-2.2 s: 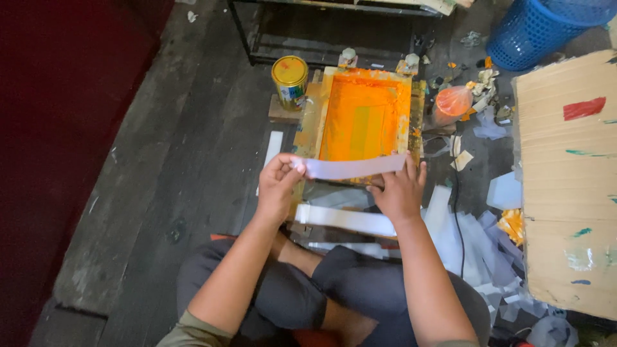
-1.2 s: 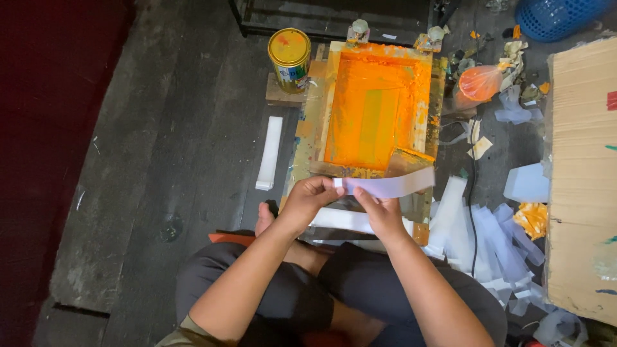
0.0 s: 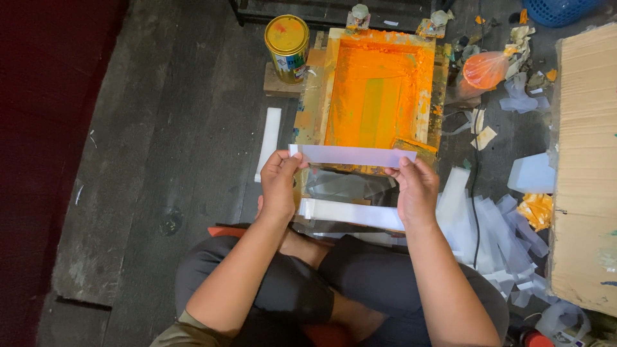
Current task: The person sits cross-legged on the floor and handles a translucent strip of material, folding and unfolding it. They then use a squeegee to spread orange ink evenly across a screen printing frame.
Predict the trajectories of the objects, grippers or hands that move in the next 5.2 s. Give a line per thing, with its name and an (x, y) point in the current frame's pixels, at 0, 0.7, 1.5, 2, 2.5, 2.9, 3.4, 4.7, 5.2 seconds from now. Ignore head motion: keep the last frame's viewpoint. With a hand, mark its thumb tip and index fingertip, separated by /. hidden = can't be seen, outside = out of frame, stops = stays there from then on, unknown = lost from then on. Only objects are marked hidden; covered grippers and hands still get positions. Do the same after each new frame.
translucent plastic strip: (353, 155) (352, 154) (302, 182) (311, 182) (331, 176) (357, 164) (364, 155) (363, 159) (368, 155)
left hand: (299, 155)/(300, 156) (298, 153)/(299, 154) (349, 187)/(357, 171) (345, 187)/(346, 178) (333, 176)/(327, 173) (322, 167)/(322, 169) (311, 155)/(315, 157) (302, 160)/(308, 147) (314, 160)/(308, 153)
right hand: (403, 158)/(399, 156) (401, 159)/(405, 151) (346, 192)/(351, 179) (350, 192)/(355, 172) (379, 173)/(389, 154) (407, 161)/(419, 144) (415, 158)/(426, 143) (431, 168)/(421, 163) (414, 166)/(431, 143)

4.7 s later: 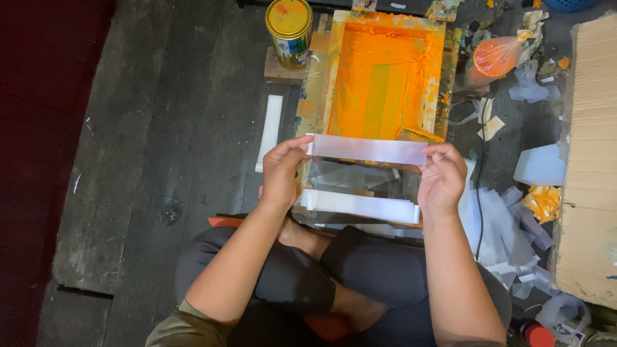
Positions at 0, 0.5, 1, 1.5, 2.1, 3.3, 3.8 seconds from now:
translucent plastic strip: (367, 149) (372, 145) (388, 162) (397, 188) (398, 186) (348, 151) (346, 149)
left hand: (304, 150)/(310, 136) (317, 150)/(310, 142) (328, 159)/(324, 153) (356, 186)/(352, 176) (353, 185)/(348, 177) (292, 143)/(289, 135) (299, 140)/(311, 138)
right hand: (437, 159)/(427, 154) (420, 157)/(438, 133) (398, 163)/(390, 141) (364, 183)/(352, 154) (371, 178)/(353, 163) (404, 157)/(397, 146) (405, 154)/(403, 144)

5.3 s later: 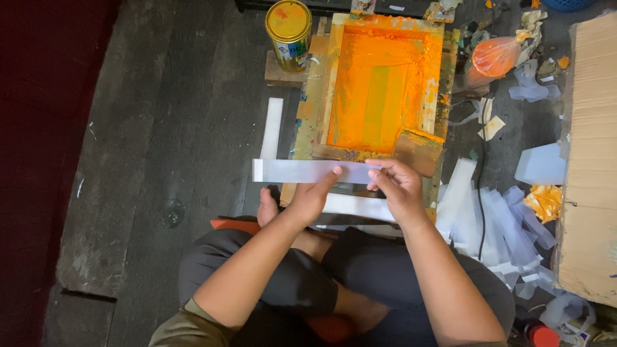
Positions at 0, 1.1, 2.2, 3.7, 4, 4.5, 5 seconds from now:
translucent plastic strip: (315, 172) (351, 149) (360, 147) (405, 194) (416, 203) (418, 211) (409, 203)
left hand: (334, 175)/(337, 167) (298, 138)/(305, 141) (293, 153)/(303, 138) (349, 178)/(350, 165) (355, 187)/(357, 177) (360, 192)/(358, 182) (354, 187)/(352, 179)
right hand: (371, 172)/(369, 161) (408, 153)/(407, 145) (414, 154)/(412, 149) (366, 185)/(355, 151) (360, 188)/(350, 157) (359, 184)/(341, 176) (364, 185)/(347, 169)

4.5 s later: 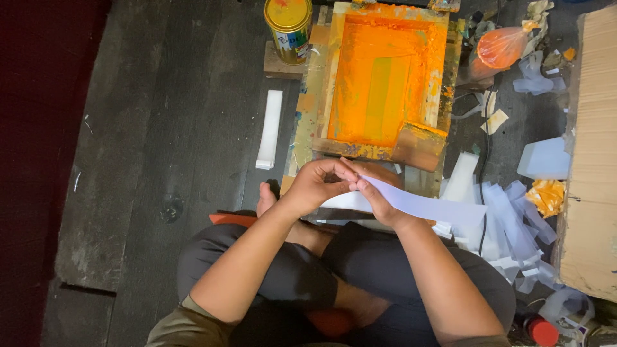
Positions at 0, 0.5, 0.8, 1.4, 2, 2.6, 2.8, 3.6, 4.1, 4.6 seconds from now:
translucent plastic strip: (421, 206) (412, 198) (401, 186) (365, 162) (341, 150) (338, 145) (340, 144) (328, 156) (301, 168) (301, 189)
left hand: (361, 187)/(359, 176) (356, 181)/(353, 173) (339, 164)/(331, 160) (308, 146)/(294, 140) (287, 137)/(271, 130) (283, 138)/(267, 130) (285, 137)/(269, 129) (308, 149)/(320, 125) (345, 177)/(350, 155) (355, 183)/(361, 163)
right hand: (361, 179)/(343, 170) (366, 179)/(348, 163) (374, 174)/(358, 152) (388, 169)/(372, 146) (393, 164)/(377, 141) (394, 155)/(390, 153) (396, 154)/(395, 146) (385, 159)/(391, 151) (358, 180)/(362, 173) (351, 187)/(355, 179)

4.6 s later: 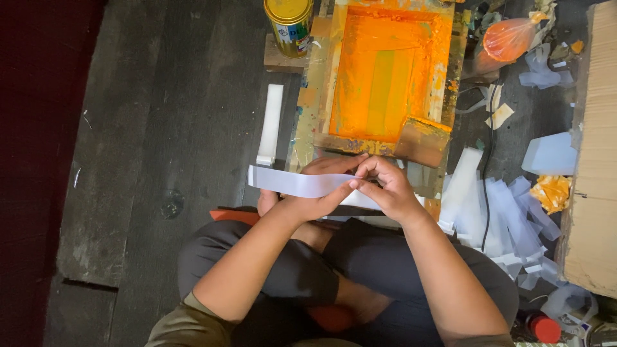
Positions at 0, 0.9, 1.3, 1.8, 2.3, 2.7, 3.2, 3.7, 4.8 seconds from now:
translucent plastic strip: (302, 185) (318, 181) (334, 171) (350, 164) (364, 158) (375, 154) (379, 150) (376, 146) (354, 145)
left hand: (357, 179)/(363, 159) (345, 171)/(361, 168) (342, 169)/(350, 179) (340, 167)/(350, 177) (340, 165)/(345, 174) (338, 167)/(345, 172) (337, 165)/(345, 164) (331, 156)/(335, 152) (295, 163)/(301, 158)
right hand: (353, 182)/(357, 175) (380, 165)/(384, 160) (397, 156)/(401, 150) (410, 148)/(415, 146) (420, 145)/(425, 142) (432, 141)/(438, 138) (436, 139)/(441, 135) (434, 144)/(441, 133) (416, 136)/(425, 126)

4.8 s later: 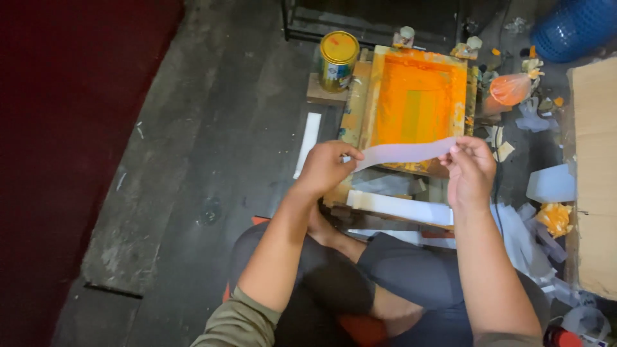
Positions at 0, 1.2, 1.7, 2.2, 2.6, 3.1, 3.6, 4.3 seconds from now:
translucent plastic strip: (402, 152) (310, 142) (311, 145) (309, 149) (310, 149) (307, 144) (310, 150) (310, 150)
left hand: (355, 163)/(360, 159) (293, 158)/(299, 159) (300, 170)/(298, 169) (311, 178)/(316, 167) (321, 178)/(313, 172) (318, 176)/(309, 153) (318, 163)/(301, 136) (377, 225)/(380, 185)
right hand: (453, 148)/(459, 140) (309, 108)/(308, 110) (312, 117)/(313, 113) (297, 130)/(303, 120) (297, 130)/(303, 119) (294, 123)/(299, 109) (342, 186)/(339, 158) (423, 229)/(419, 196)

